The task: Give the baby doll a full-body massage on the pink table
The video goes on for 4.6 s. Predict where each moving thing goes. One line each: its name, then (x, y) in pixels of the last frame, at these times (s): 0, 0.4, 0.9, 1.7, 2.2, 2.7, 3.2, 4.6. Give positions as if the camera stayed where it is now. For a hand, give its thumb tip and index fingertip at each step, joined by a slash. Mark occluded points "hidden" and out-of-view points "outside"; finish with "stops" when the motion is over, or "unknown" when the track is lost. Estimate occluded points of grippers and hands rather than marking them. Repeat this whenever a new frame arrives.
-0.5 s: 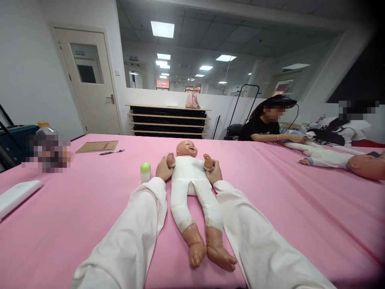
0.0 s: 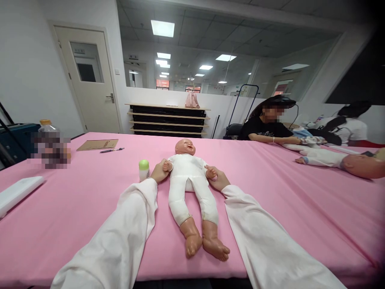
left hand: (168, 171)/(171, 164) (173, 154)/(167, 146) (172, 151)/(170, 144) (170, 153)/(168, 147) (169, 153)/(166, 147) (169, 153)/(167, 148) (169, 153)/(167, 148) (165, 167)/(169, 160)
right hand: (206, 175)/(205, 168) (204, 159)/(212, 150) (203, 154)/(204, 149) (202, 156)/(202, 151) (202, 156)/(202, 151) (202, 156)/(202, 151) (202, 156)/(202, 151) (206, 174)/(205, 164)

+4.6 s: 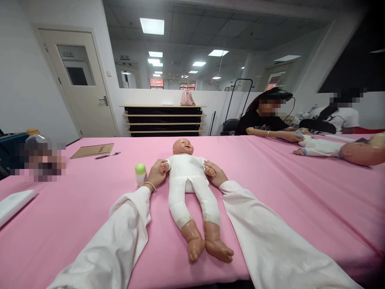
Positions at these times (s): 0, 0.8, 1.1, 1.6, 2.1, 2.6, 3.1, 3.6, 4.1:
left hand: (164, 170)/(167, 162) (168, 164)/(162, 157) (166, 154)/(164, 152) stops
right hand: (206, 174)/(204, 164) (205, 165)/(212, 154) (204, 154)/(210, 149) (202, 155)/(200, 151) stops

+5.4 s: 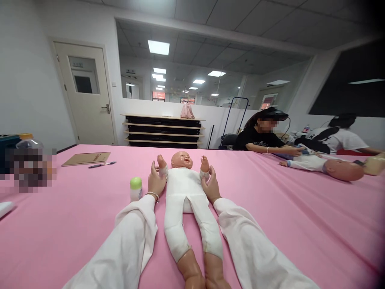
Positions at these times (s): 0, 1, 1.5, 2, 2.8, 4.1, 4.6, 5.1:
left hand: (164, 174)/(153, 161) (163, 168)/(162, 166) (167, 168)/(165, 162) (166, 168)/(164, 163) (166, 168)/(163, 163) (164, 175)/(155, 161) (161, 187)/(166, 176) (163, 166)/(159, 162)
right hand: (203, 177)/(210, 165) (203, 167)/(207, 160) (201, 169)/(200, 162) (201, 168)/(200, 163) (200, 169)/(200, 163) (204, 176)/(216, 165) unknown

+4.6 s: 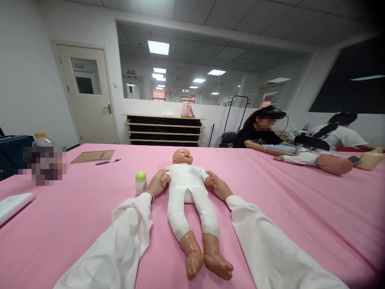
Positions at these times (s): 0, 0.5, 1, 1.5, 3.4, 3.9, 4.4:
left hand: (164, 181)/(169, 171) (166, 162)/(162, 159) (167, 164)/(163, 160) (161, 183)/(168, 178) (166, 171)/(161, 165) (164, 191)/(170, 182) (172, 164)/(166, 158)

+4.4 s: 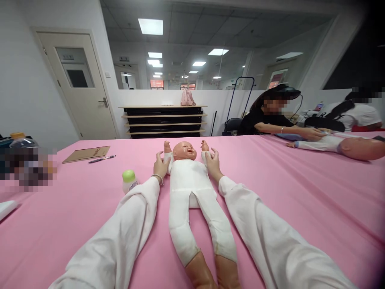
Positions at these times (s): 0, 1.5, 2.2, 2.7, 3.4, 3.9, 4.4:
left hand: (169, 158)/(163, 152) (163, 163)/(148, 154) (167, 169)/(169, 154) (155, 164)/(140, 163) (167, 169)/(173, 156) (166, 166)/(162, 153) (153, 163)/(139, 159)
right hand: (206, 153)/(211, 148) (206, 165)/(206, 153) (198, 167)/(195, 157) (204, 161)/(207, 152) (195, 169)/(184, 162) (200, 167)/(196, 156) (209, 160)/(215, 152)

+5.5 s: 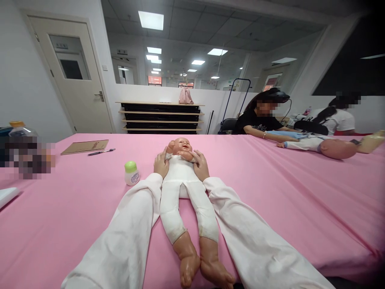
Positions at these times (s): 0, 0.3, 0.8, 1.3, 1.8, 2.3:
left hand: (166, 160)/(166, 147) (157, 159)/(142, 154) (163, 156)/(152, 147) (170, 161)/(176, 150) (169, 159)/(168, 147) (155, 156)/(149, 152)
right hand: (195, 162)/(190, 152) (212, 159)/(222, 152) (202, 157)/(206, 145) (192, 160)/(183, 157) (195, 159)/(189, 150) (216, 159)/(227, 158)

